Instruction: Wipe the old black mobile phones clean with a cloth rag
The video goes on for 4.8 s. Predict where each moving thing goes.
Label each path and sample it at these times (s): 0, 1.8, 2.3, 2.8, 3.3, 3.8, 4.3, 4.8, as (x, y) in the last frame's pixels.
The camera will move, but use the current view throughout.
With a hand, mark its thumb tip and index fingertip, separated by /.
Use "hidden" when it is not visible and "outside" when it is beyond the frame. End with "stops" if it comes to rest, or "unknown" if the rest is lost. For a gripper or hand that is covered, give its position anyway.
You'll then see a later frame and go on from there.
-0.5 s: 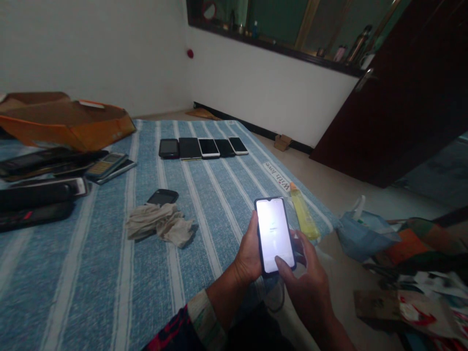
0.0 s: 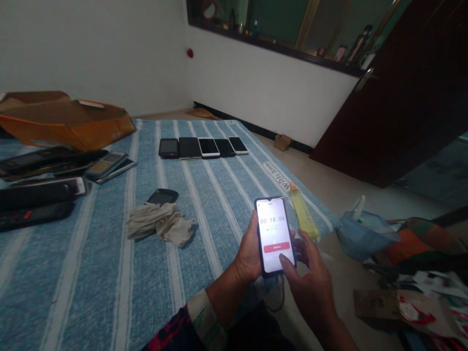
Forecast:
grey cloth rag: (161, 223) (161, 223) (161, 223) (161, 223) (163, 223) (162, 223) (155, 216) (168, 213)
old black mobile phone: (162, 198) (162, 198) (162, 198) (162, 198) (162, 198) (162, 198) (153, 215) (161, 227)
left hand: (257, 211)/(286, 222) (295, 303)/(302, 296) (299, 323)/(309, 318) (188, 253)/(193, 235) (161, 236)/(160, 212) (148, 233)/(144, 216) (161, 231)/(148, 208) (161, 238)/(151, 212)

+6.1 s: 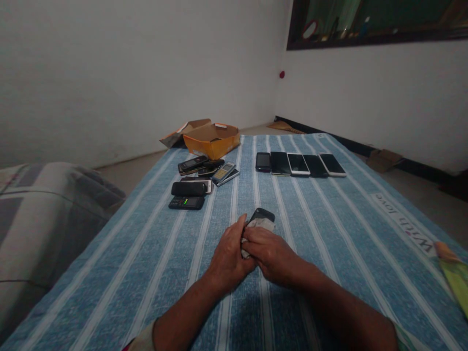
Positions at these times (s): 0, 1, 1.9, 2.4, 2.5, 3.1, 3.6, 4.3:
grey cloth rag: (259, 228) (270, 218) (269, 226) (274, 224) (275, 225) (275, 224) (274, 221) (273, 225)
left hand: (253, 254)/(247, 216) (259, 245)/(250, 229) (251, 237)/(260, 235) (254, 237)/(261, 230) (254, 238)/(262, 230) (253, 236)/(260, 229) (253, 231)/(259, 229) (251, 231)/(253, 230)
right hand: (250, 253)/(236, 255) (276, 217)/(264, 210) (270, 214)/(262, 204) (271, 217)/(265, 202) (271, 216)/(266, 203) (270, 217)/(266, 204) (269, 216)/(264, 202) (267, 220)/(263, 205)

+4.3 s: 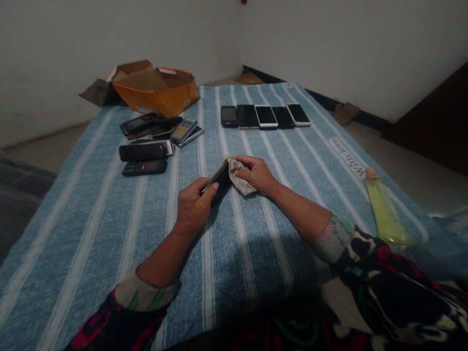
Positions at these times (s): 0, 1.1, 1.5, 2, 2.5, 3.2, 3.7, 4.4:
grey cloth rag: (240, 177) (206, 192) (189, 217) (212, 199) (225, 198) (223, 199) (216, 203) (213, 213)
old black mobile phone: (217, 181) (202, 180) (202, 190) (196, 197) (207, 203) (209, 208) (199, 198) (191, 196)
left hand: (216, 184)/(219, 184) (192, 170)/(203, 175) (199, 178)/(218, 179) (188, 174)/(205, 178) (202, 175)/(212, 168) (203, 177)/(211, 169) (184, 172)/(204, 182) (169, 173)/(195, 177)
right hand: (233, 173)/(227, 161) (213, 194)/(199, 191) (198, 218)/(190, 219) (216, 190)/(202, 184) (222, 177)/(214, 180) (219, 180)/(215, 187) (215, 193)/(212, 194) (214, 202)/(211, 206)

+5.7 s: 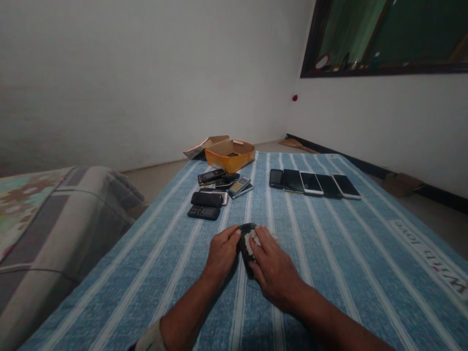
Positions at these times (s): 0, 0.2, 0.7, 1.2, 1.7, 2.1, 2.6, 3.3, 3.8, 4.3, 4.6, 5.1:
grey cloth rag: (253, 242) (251, 248) (263, 235) (269, 227) (277, 219) (278, 219) (283, 218) (278, 225) (276, 232) stops
old black mobile phone: (247, 246) (245, 244) (252, 233) (259, 228) (279, 222) (272, 226) (275, 226) (268, 227) (287, 216) stops
left hand: (244, 231)/(248, 229) (239, 235)/(244, 240) (246, 247)/(250, 239) (254, 241)/(257, 224) (270, 233)/(272, 215) (269, 237)/(272, 217) (268, 237)/(271, 216) (271, 236)/(273, 219) (273, 227)/(276, 222) (268, 221)/(267, 213) (268, 223)/(276, 220) (280, 234)/(280, 220)
right hand: (256, 264)/(247, 239) (249, 278)/(242, 247) (274, 258)/(255, 238) (276, 243)/(263, 229) (274, 233)/(262, 222) (281, 232)/(270, 222) (293, 227)/(280, 217) (288, 229)/(276, 212) (279, 228)/(273, 220) (276, 229)/(275, 213) (279, 225)/(282, 206) (280, 224)/(279, 219)

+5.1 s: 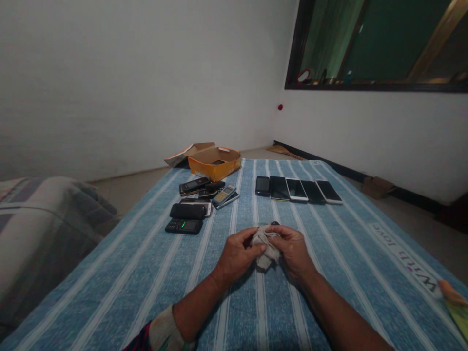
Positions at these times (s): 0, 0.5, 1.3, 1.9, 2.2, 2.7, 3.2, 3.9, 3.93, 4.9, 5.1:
grey cloth rag: (265, 246) (260, 244) (260, 242) (257, 239) (260, 235) (260, 240) (273, 229) (257, 234) (258, 234) (259, 235) (272, 229)
old black mobile phone: (274, 226) (274, 226) (274, 226) (274, 226) (274, 226) (267, 232) (264, 236) (269, 230) (269, 230) (268, 231) (265, 236)
left hand: (266, 248)/(267, 232) (260, 239)/(261, 239) (266, 239)/(261, 251) (260, 242)/(257, 252) (264, 241)/(264, 252) (259, 249)/(259, 230) (257, 251)/(257, 230) stops
right hand: (266, 237)/(266, 231) (263, 245)/(258, 232) (268, 240)/(261, 238) (254, 250)/(253, 234) (267, 241)/(258, 237) (268, 243)/(265, 246) (279, 235)/(272, 232) (258, 239)/(254, 236) (259, 237)/(254, 235) (265, 236)/(261, 235) (275, 236)/(271, 234)

